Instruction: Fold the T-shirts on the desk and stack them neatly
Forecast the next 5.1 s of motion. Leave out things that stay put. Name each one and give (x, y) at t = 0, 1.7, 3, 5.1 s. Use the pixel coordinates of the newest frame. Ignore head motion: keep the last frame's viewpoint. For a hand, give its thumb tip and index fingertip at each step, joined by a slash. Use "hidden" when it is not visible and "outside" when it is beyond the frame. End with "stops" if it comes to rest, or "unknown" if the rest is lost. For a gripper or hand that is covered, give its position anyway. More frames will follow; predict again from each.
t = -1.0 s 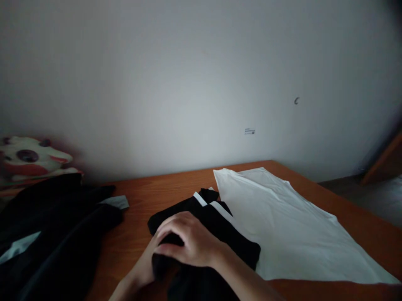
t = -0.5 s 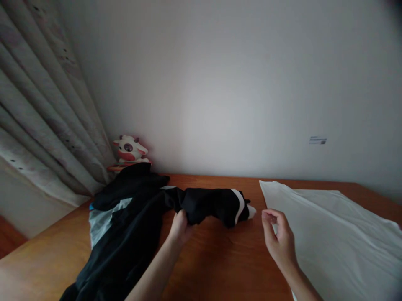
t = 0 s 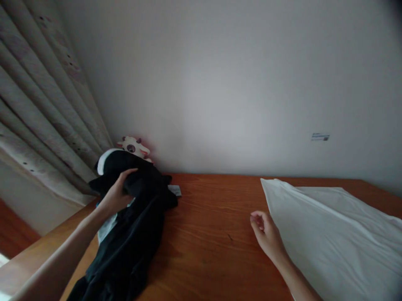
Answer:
black garment with white stripe: (129, 174) (146, 194) stops
white T-shirt with dark print: (333, 237) (394, 279) (231, 238) (228, 244)
left hand: (140, 191)/(133, 172) (207, 242)/(215, 242) (218, 227)/(216, 218) (227, 245)/(219, 206)
right hand: (252, 217)/(252, 216) (294, 218)/(299, 213) (246, 224)/(247, 222) (240, 223)/(231, 220)

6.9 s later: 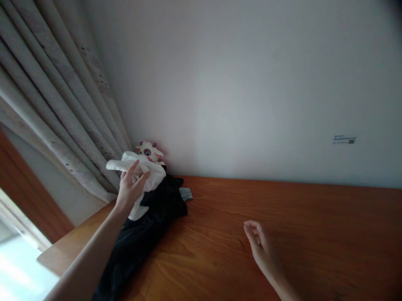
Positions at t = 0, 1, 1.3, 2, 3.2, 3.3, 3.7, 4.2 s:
right hand: (246, 226)/(245, 225) (255, 225)/(260, 214) (257, 227)/(260, 217) unknown

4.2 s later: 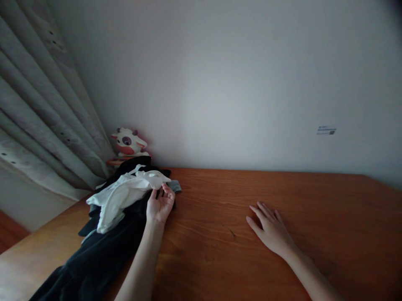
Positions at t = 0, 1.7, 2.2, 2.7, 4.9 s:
white T-shirt with dark print: (124, 192) (251, 218) (228, 218) (228, 211) (233, 243)
left hand: (157, 189)/(160, 185) (209, 202)/(205, 197) (213, 207)/(211, 206) unknown

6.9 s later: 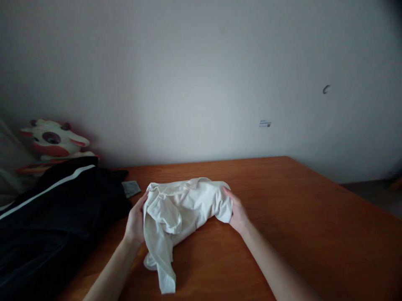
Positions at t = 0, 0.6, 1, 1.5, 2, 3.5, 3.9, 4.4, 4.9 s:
white T-shirt with dark print: (181, 213) (187, 222) (185, 223) (178, 219) (176, 219) (186, 235) (189, 240) (191, 252) (193, 257)
left hand: (154, 194)/(159, 195) (180, 210)/(183, 221) (175, 204)/(186, 210) (153, 199)/(155, 199) (139, 195)/(142, 199) unknown
right hand: (221, 188)/(216, 189) (188, 229)/(194, 210) (200, 209)/(198, 210) (217, 194)/(217, 197) (225, 188)/(220, 193) (245, 183)/(242, 183) (214, 203)/(215, 197) (198, 216)/(194, 212) (200, 226)/(193, 210)

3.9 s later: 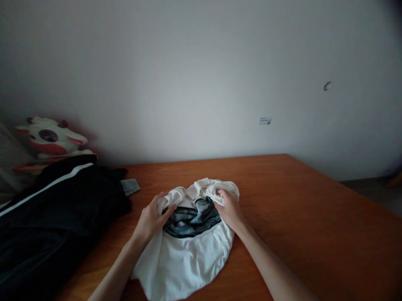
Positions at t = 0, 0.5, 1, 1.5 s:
white T-shirt with dark print: (188, 237) (191, 249) (193, 254) (189, 241)
left hand: (175, 205)/(169, 198) (183, 219)/(179, 190) (181, 215)/(181, 209) (162, 192)/(159, 205)
right hand: (213, 200)/(215, 195) (198, 213)/(194, 209) (199, 224)/(193, 207) (204, 203)/(205, 196)

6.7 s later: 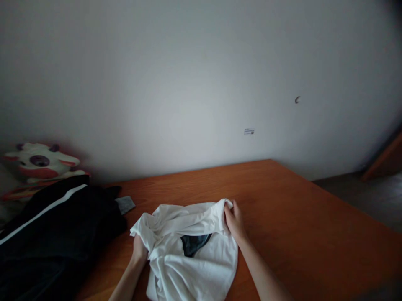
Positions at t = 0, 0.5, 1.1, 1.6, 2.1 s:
white T-shirt with dark print: (192, 247) (188, 247) (183, 229) (183, 225) (183, 229)
right hand: (224, 202)/(225, 207) (238, 217)/(243, 225) (218, 191)/(218, 184) (208, 228)/(207, 213) (216, 210)/(216, 212)

